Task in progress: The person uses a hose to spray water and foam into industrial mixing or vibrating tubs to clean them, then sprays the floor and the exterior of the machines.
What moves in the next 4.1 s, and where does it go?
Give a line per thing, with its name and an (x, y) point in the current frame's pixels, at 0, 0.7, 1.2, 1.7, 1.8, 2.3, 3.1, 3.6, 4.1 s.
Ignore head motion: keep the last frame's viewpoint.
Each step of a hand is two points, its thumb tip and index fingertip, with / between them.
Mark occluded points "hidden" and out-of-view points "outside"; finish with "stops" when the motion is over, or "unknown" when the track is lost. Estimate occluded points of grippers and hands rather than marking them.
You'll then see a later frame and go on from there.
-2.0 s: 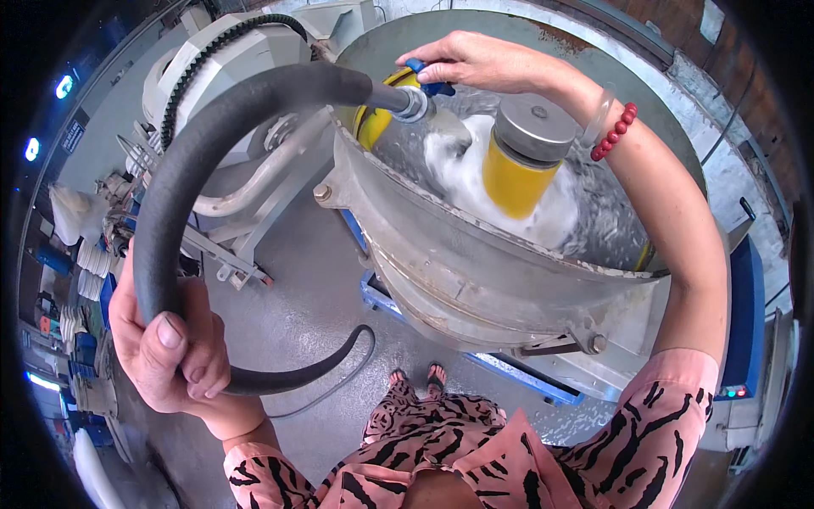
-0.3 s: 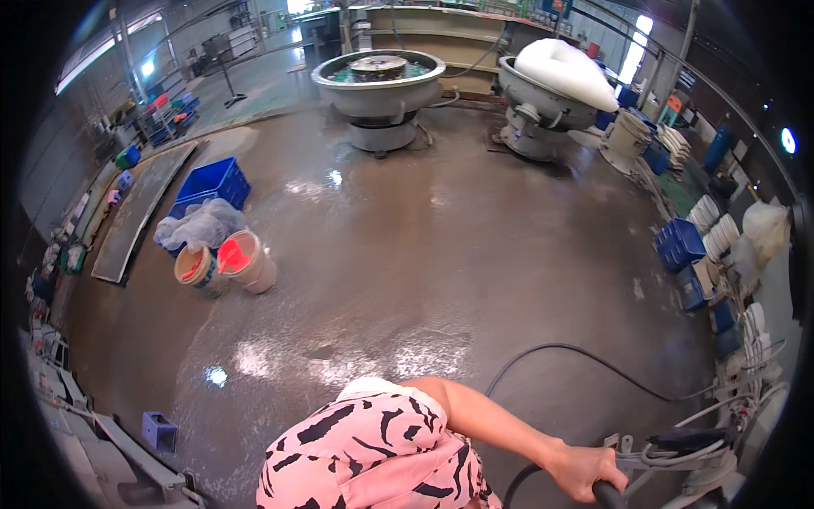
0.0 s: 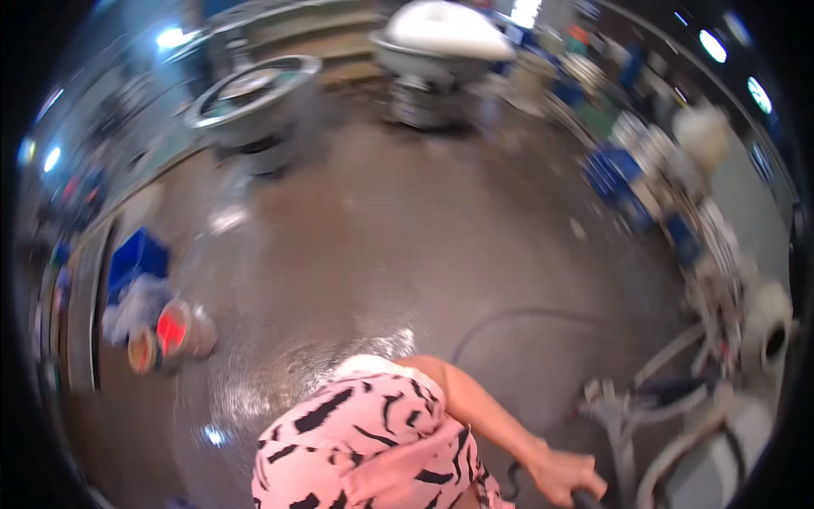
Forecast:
black water hose with blue valve: (585, 498) outside (308, 414) (278, 289) (270, 278) (246, 249) (207, 204) (189, 215) (186, 219)
left hand: (572, 505)/(587, 506) outside (345, 456)/(334, 452) (287, 326)/(281, 321) (278, 315)/(272, 309) (254, 271)/(247, 269) (218, 214)/(215, 216) (201, 221)/(199, 223) (199, 224)/(196, 226)

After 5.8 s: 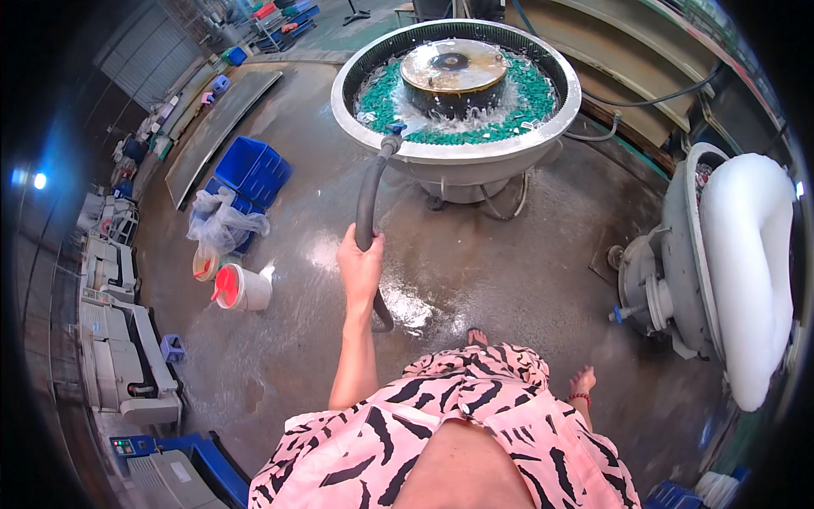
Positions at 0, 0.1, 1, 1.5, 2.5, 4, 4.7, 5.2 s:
black water hose with blue valve: (366, 204) (366, 204) (374, 201) (377, 202) (377, 209) (375, 224) (389, 240) (433, 245)
left hand: (379, 236)/(375, 238) (379, 236)/(376, 237) (387, 235)/(383, 237) (390, 234)/(384, 236) (383, 244)/(378, 244) (383, 270)/(378, 273) (395, 277)/(389, 276) (421, 286)/(413, 278)
right hand: (592, 366)/(584, 365) (592, 364)/(584, 364) (594, 369)/(587, 367) (594, 371)/(586, 369) (593, 335)/(596, 331) (410, 144)/(407, 131) (417, 147)/(415, 134) (438, 139)/(447, 138)

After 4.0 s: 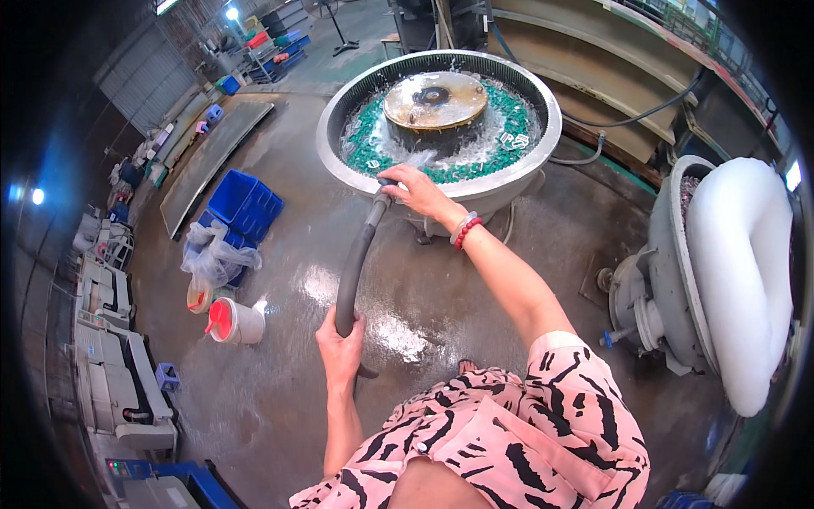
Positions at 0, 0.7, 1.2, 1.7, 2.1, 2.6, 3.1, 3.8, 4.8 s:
black water hose with blue valve: (351, 274) (365, 288) (408, 291) (449, 367) (495, 405) (542, 457) (624, 505) (662, 488) (713, 469)
left hand: (359, 318)/(355, 321) (371, 324)/(365, 323) (396, 333)/(388, 325) (412, 395)/(414, 386) (468, 420)/(475, 409) (516, 470)/(516, 464) outside/(609, 506) (652, 496)/(654, 489) (708, 477)/(709, 468)
right hand: (384, 192)/(381, 179) (391, 195)/(388, 182) (412, 184)/(423, 182) (593, 367)/(587, 363) outside outside outside outside unknown

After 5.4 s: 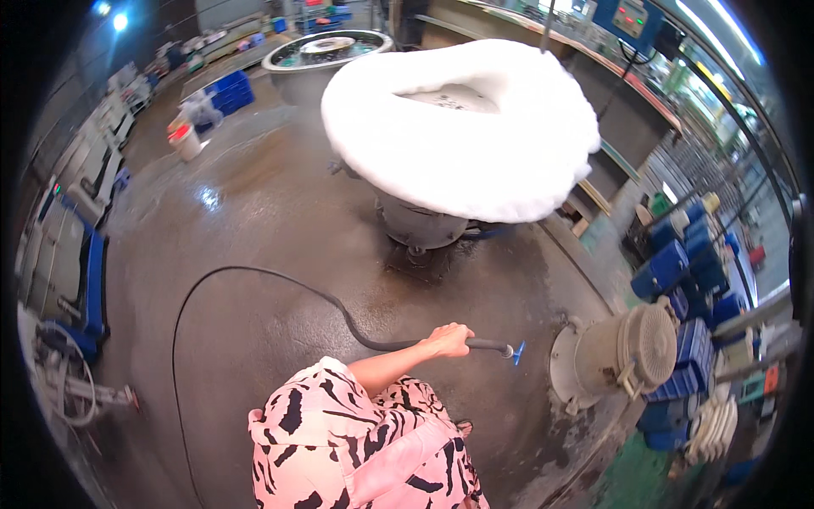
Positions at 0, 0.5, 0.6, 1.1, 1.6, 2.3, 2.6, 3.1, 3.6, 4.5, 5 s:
black water hose with blue valve: (481, 344) (522, 341) (524, 338) (561, 284) (613, 280) (626, 235) (619, 216) (602, 193) (608, 194) (604, 163) (583, 160)
left hand: (462, 350)/(471, 338) (507, 353)/(506, 338) (511, 353)/(508, 338) (559, 299)/(552, 291) (628, 279)/(616, 277) (631, 250)/(627, 243) (623, 231)/(621, 225) (610, 211)/(605, 205) (613, 221)/(604, 213) (615, 179)/(612, 178) (599, 171)/(596, 175)
right hand: (545, 473)/(551, 469) (611, 391)/(612, 386) (611, 382)/(612, 377) (618, 378)/(618, 375) (633, 259)/(613, 266) (623, 193)/(612, 202) (611, 170)/(596, 188) (581, 149)/(575, 160) (588, 149)/(584, 158) (580, 124)/(568, 118) (555, 133)/(542, 130)

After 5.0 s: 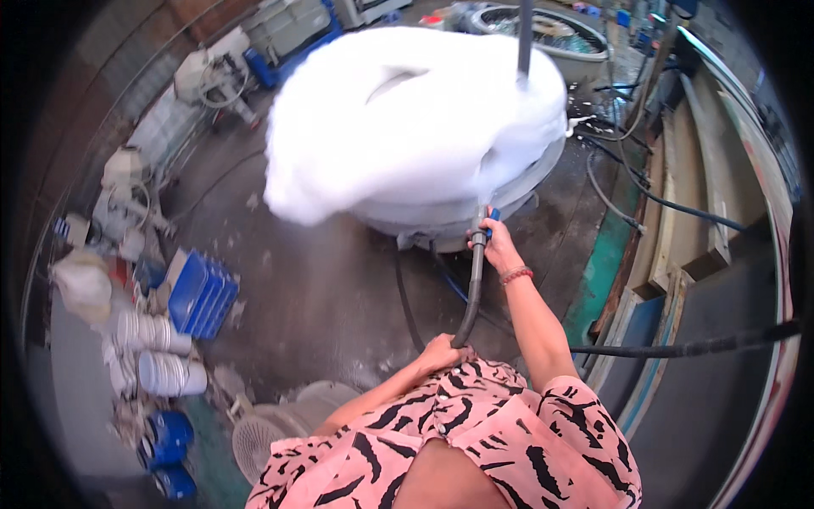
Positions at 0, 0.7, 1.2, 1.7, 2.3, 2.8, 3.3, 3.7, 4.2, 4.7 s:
black water hose with blue valve: (472, 305) (451, 293) (415, 271) (447, 240) (473, 234) (452, 228) (390, 258) (349, 268) (332, 266) (368, 209)
left hand: (468, 351)/(467, 350) (466, 335)/(464, 337) (425, 311)/(425, 307) (444, 290)/(443, 284) (468, 279)/(470, 274) (459, 268)/(460, 266) (406, 291)/(407, 290) (364, 298)/(366, 296) (349, 294)/(350, 292) (368, 251)/(371, 254)
right hand: (479, 223)/(482, 205) (427, 207)/(430, 192) (394, 180)/(396, 172) (447, 147)/(452, 141) (468, 140)/(472, 131) (430, 147)/(432, 142) (350, 183)/(353, 174) (310, 192)/(315, 186) (290, 195)/(296, 188) (349, 124)/(352, 124)

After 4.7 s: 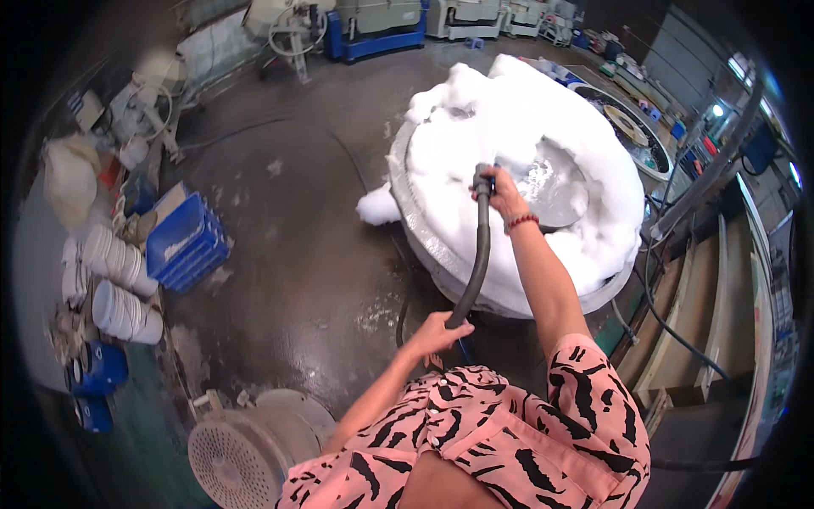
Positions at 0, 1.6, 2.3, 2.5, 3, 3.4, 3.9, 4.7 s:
black water hose with blue valve: (477, 277) (561, 329) (557, 366) (590, 351) (591, 339) (595, 332) (598, 311) (602, 305)
left hand: (471, 329)/(466, 328) (534, 365)/(529, 350) (543, 395)/(542, 386) (577, 380)/(575, 372) (580, 369)/(581, 363) (581, 366)/(582, 362) (584, 351)/(586, 344) (590, 343)/(591, 339)
right hand: (482, 168)/(480, 167) (602, 245)/(598, 238) (599, 295)/(598, 288) (628, 279)/(628, 270) (617, 267)/(616, 261) (612, 260)/(609, 250) (612, 235)/(608, 224) (609, 228)/(603, 212)

